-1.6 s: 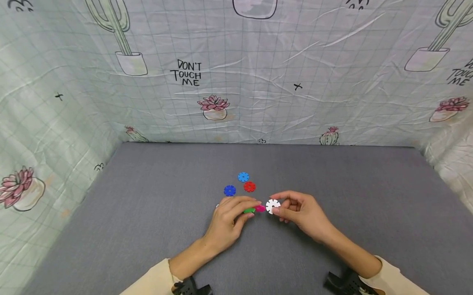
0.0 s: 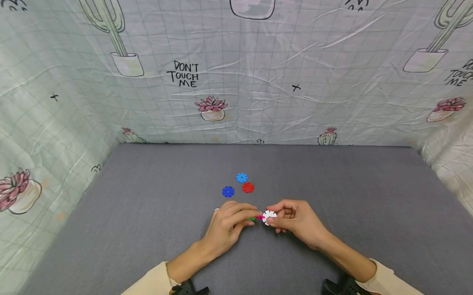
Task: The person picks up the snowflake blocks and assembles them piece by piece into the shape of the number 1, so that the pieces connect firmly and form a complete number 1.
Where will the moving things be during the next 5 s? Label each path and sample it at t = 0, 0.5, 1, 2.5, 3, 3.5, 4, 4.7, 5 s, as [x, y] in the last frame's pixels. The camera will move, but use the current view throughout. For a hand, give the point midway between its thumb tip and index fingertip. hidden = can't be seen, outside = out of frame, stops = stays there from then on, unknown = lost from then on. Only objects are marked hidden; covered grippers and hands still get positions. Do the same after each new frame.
multicolored chain of snowflake blocks: [251, 219] [252, 218] [255, 219] [239, 218] stops
white snowflake block: [269, 218] [269, 218] [268, 219] [257, 217] [256, 215] stops
right hand: [266, 217] [266, 217] [265, 219] [259, 211] [263, 194] [252, 184] [247, 185] stops

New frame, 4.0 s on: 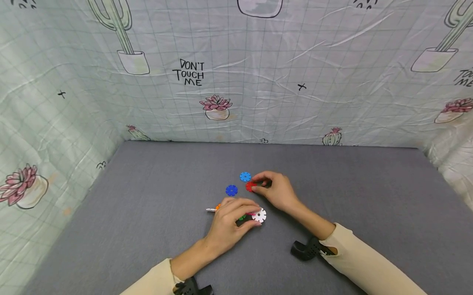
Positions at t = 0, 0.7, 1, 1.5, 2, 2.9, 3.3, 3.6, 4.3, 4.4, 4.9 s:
multicolored chain of snowflake blocks: [242, 218] [242, 218] [241, 218] [241, 217] [240, 217] [215, 209] stops
red snowflake block: [251, 187] [253, 186] [253, 186] [258, 189] [268, 196] [268, 209] [267, 212] [267, 213] [265, 213] [264, 212] [263, 209]
right hand: [251, 185] [249, 185] [251, 184] [257, 186] [267, 196] [268, 210] [266, 215] [266, 215] [265, 215] [265, 213] [267, 210]

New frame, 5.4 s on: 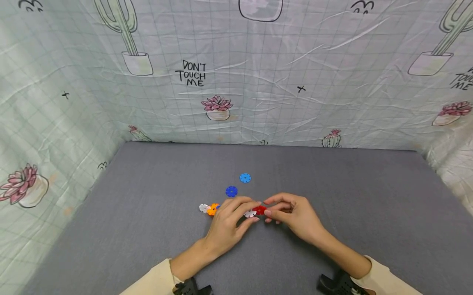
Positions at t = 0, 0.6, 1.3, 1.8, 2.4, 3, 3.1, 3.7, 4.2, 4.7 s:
red snowflake block: [260, 210] [259, 212] [260, 217] stops
light blue snowflake block: [245, 178] [245, 178] [245, 178] [245, 177] [242, 177] [242, 179] [243, 179] [253, 181] [267, 196] [273, 212]
left hand: [259, 212] [258, 213] [261, 219] stops
right hand: [264, 209] [267, 192] [248, 176] [246, 176] [244, 176] [242, 178] [243, 178] [252, 180] [269, 197] [275, 212]

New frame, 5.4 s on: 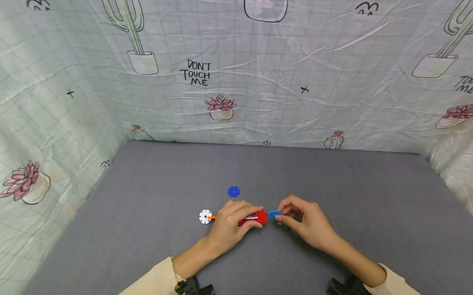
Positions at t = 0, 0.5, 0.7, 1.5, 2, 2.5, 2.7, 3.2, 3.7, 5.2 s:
right hand: [276, 217] [273, 221] [273, 224] [273, 227] [272, 226] [269, 217] [270, 213] [262, 187] [240, 186] [233, 190]

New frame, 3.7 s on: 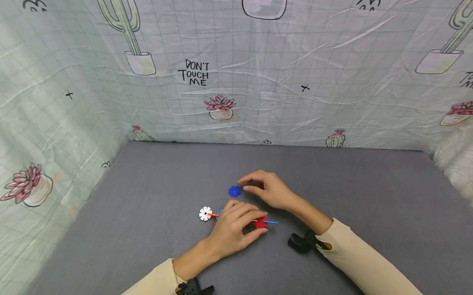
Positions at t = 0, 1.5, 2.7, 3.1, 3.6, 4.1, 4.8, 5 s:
light blue snowflake block: [271, 223] [271, 223] [269, 218] [267, 215] stops
dark blue snowflake block: [234, 191] [240, 189] [261, 183] [269, 193] [277, 203] [279, 210] [276, 213] [276, 214]
right hand: [240, 187] [234, 191] [258, 181] [266, 190] [275, 201] [279, 209] [276, 213] [276, 215]

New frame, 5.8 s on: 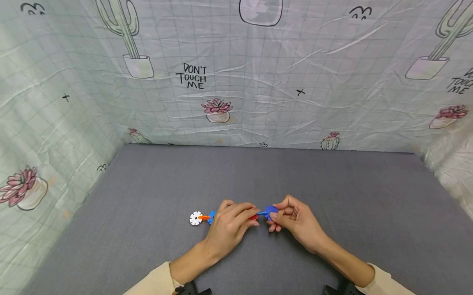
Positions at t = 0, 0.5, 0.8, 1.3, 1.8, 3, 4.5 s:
multicolored chain of snowflake blocks: [211, 217] [235, 211] [230, 213] [239, 218] [245, 223] [251, 212] [252, 211]
white snowflake block: hidden [249, 209] [255, 205] [260, 199] [258, 193] [251, 186] [251, 187]
red snowflake block: [253, 217] [257, 207] [264, 202] [268, 193] [262, 186] [252, 178] [250, 180]
light blue snowflake block: [262, 213] [267, 205] [273, 197] [276, 187] [267, 178] [252, 172] [249, 174]
dark blue snowflake block: [271, 213] [276, 202] [283, 195] [283, 181] [270, 170] [253, 165] [250, 167]
left hand: [258, 218] [251, 208] [245, 211] [249, 211] [252, 207] [252, 196] [255, 202]
right hand: [271, 214] [277, 202] [282, 194] [285, 178] [272, 166] [250, 162] [249, 168]

